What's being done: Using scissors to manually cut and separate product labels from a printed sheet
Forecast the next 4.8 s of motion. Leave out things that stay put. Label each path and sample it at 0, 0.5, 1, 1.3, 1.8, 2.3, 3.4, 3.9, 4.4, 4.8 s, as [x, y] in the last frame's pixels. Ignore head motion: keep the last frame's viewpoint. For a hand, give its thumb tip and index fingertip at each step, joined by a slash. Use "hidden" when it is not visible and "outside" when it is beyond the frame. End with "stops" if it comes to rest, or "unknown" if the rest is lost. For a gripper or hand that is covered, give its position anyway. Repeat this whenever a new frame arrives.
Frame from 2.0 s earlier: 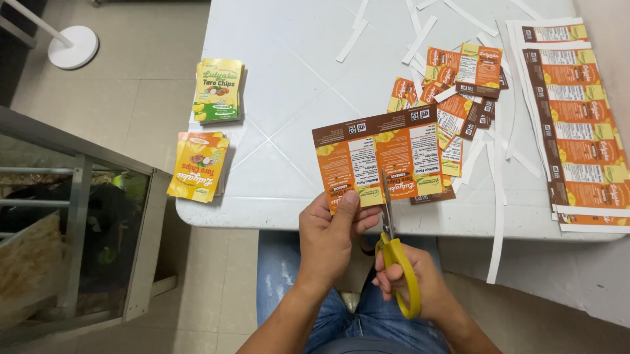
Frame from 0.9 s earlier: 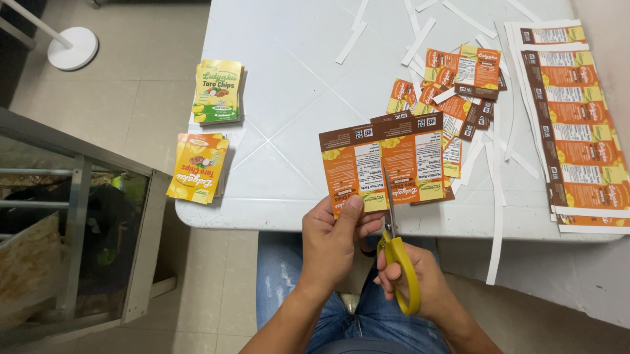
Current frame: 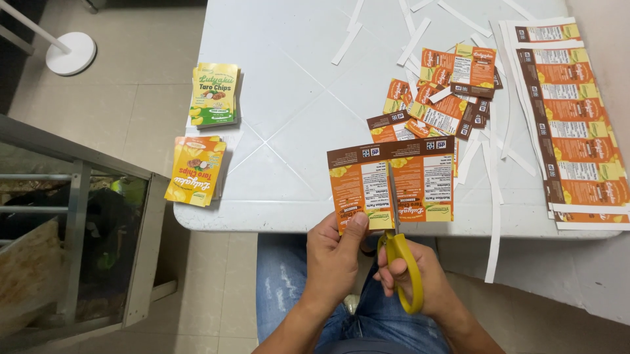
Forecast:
yellow-handled scissors: [396, 237] [397, 236] [397, 236] [398, 232] [435, 229] [494, 265] hidden [629, 248] [516, 204] [425, 254]
small orange label piece: [388, 184] [383, 193] [383, 195] [376, 199] [374, 153] [408, 136] [430, 99] stops
long strip of orange labels: [572, 129] [572, 129] [572, 129] [572, 129] [572, 129] [572, 129] [584, 126] [486, 115] [372, 199] [252, 182]
left hand: [363, 214]/[374, 206] [365, 222]/[378, 228] [367, 224]/[379, 231] [369, 225]/[381, 237] [376, 172]/[374, 174] [425, 171]/[398, 104] [552, 154]/[548, 160] [494, 205]/[489, 203] [378, 220]/[375, 211] [336, 186]/[345, 184]
right hand: [397, 265]/[380, 265] [402, 264]/[376, 263] [399, 266]/[378, 263] [402, 257]/[378, 259] [454, 252]/[411, 259] [505, 293]/[465, 288] unknown

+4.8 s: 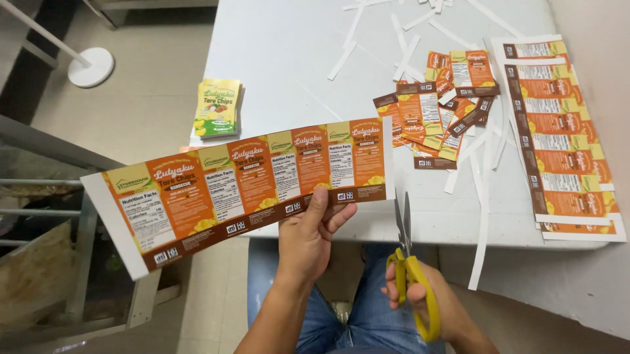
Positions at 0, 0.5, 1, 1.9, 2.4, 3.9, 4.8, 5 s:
yellow-handled scissors: [408, 258] [386, 240] [384, 241] [385, 242] [387, 241] [393, 242] [398, 235] [426, 220]
long strip of orange labels: [246, 187] [250, 195] [246, 196] [249, 194] [259, 207] [264, 220] [271, 222] [298, 213]
left hand: [323, 192]/[333, 190] [319, 198]/[332, 201] [314, 201]/[323, 195] [313, 200]/[320, 188] [320, 215]/[330, 209] [325, 230]/[336, 221] [330, 236]/[337, 224] [345, 245]/[348, 232]
right hand: [422, 294]/[384, 280] [396, 272]/[368, 264] [393, 272]/[368, 268] [382, 269]/[373, 271] [394, 270]/[369, 268] [391, 266]/[371, 267] [391, 260]/[370, 253] [387, 237]/[386, 233]

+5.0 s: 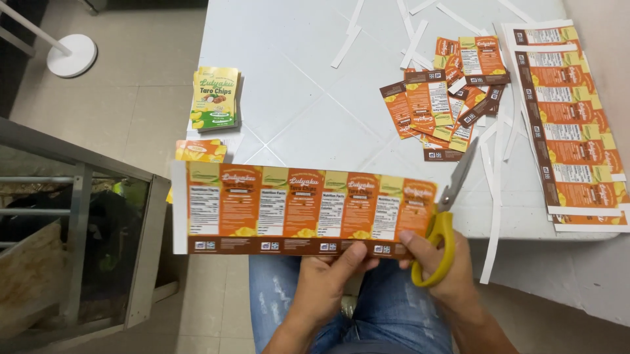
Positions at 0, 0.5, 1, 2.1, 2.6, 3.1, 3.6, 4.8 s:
yellow-handled scissors: [441, 214] [402, 234] [378, 252] [485, 210] [501, 202] [415, 242] [412, 237] [410, 237]
long strip of orange labels: [305, 209] [284, 175] [267, 174] [340, 245] [356, 237] [274, 172] [276, 180] [276, 184]
left hand: [359, 243]/[360, 229] [317, 188]/[320, 179] [306, 181]/[305, 167] [294, 252]/[309, 231] [347, 251]/[367, 231] [305, 196]/[309, 190] [306, 203]/[314, 202] [306, 207]/[310, 199]
right hand: [401, 233]/[398, 229] [425, 262]/[380, 261] [391, 286]/[361, 276] [444, 256]/[436, 222] [435, 211]/[448, 205] [430, 278]/[390, 261] [428, 274]/[388, 259] [423, 273]/[385, 259]

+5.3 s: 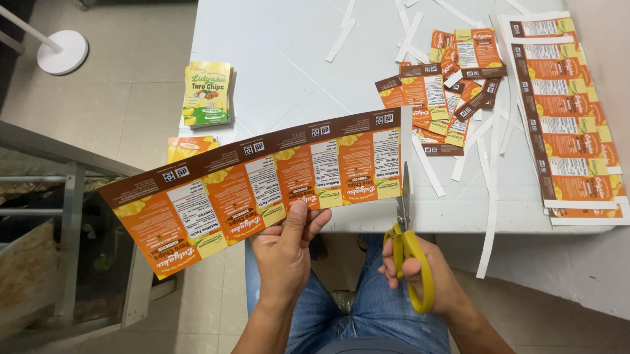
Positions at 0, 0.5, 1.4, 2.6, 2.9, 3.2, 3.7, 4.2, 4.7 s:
yellow-handled scissors: [405, 232] [405, 231] [409, 232] [410, 232] [411, 232] [414, 232] [420, 230] [420, 229] [450, 207]
long strip of orange labels: [270, 181] [270, 181] [278, 196] [281, 203] [282, 203] [284, 206] [292, 208] [293, 209] [310, 206]
left hand: [301, 205]/[308, 204] [301, 205]/[306, 200] [306, 219]/[310, 211] [308, 227]/[311, 218] [308, 227]/[313, 219] [310, 229]/[314, 220] [316, 230]/[322, 223] [317, 230]/[323, 224] [329, 230]/[333, 222]
right hand: [416, 268]/[382, 257] [408, 268]/[387, 259] [416, 265]/[388, 259] [412, 261]/[389, 256] [407, 262]/[392, 256] [412, 259]/[391, 255] [416, 255]/[393, 250] [416, 253]/[393, 250] [403, 229]/[405, 236]

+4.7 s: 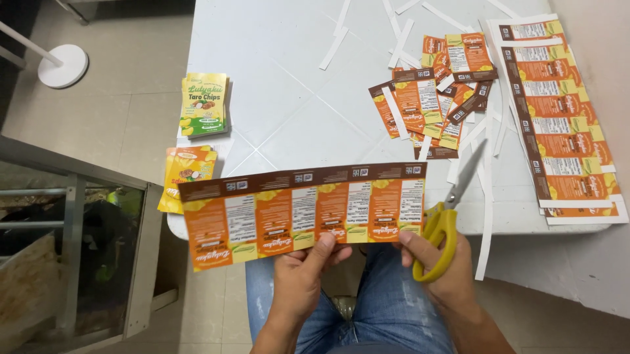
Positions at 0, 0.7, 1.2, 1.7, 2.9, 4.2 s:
yellow-handled scissors: [446, 209] [376, 246] [378, 240] [377, 240] [376, 242] [384, 238]
long strip of orange labels: [307, 211] [292, 177] [299, 185] [298, 186] [297, 187] [312, 203]
left hand: [327, 236]/[331, 228] [309, 202]/[321, 197] [314, 207]/[336, 211] [314, 209]/[336, 214] [314, 209]/[332, 218] [326, 223]/[345, 232]
right hand: [400, 232]/[402, 240] [393, 287]/[360, 272] [393, 280]/[361, 265] [393, 280]/[360, 265] [383, 275]/[362, 270] [391, 271]/[366, 268]

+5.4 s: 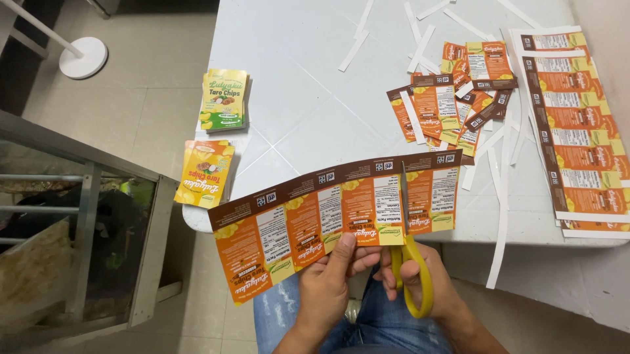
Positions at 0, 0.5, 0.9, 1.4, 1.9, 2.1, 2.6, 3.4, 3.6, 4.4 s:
yellow-handled scissors: [408, 240] [408, 238] [407, 233] [421, 211] [396, 254] [382, 259] [378, 251] stops
long strip of orange labels: [339, 214] [339, 216] [336, 215] [329, 215] [299, 176] [319, 179] [330, 183] [329, 183] [329, 182] [337, 191]
left hand: [350, 236]/[371, 242] [350, 238]/[369, 238] [352, 235]/[373, 238] [361, 240]/[365, 231] [315, 199]/[323, 189] [334, 202]/[346, 204] [344, 207]/[359, 212] [346, 209]/[357, 205] [346, 208]/[359, 207] [351, 214]/[366, 215]
right hand: [411, 269]/[383, 267] [405, 269]/[386, 267] [405, 259]/[385, 266] [386, 235]/[387, 245] [415, 294]/[373, 276] [397, 299]/[365, 283] [388, 285]/[364, 277] [382, 281]/[367, 279] [381, 281]/[368, 280] [386, 280]/[369, 277]

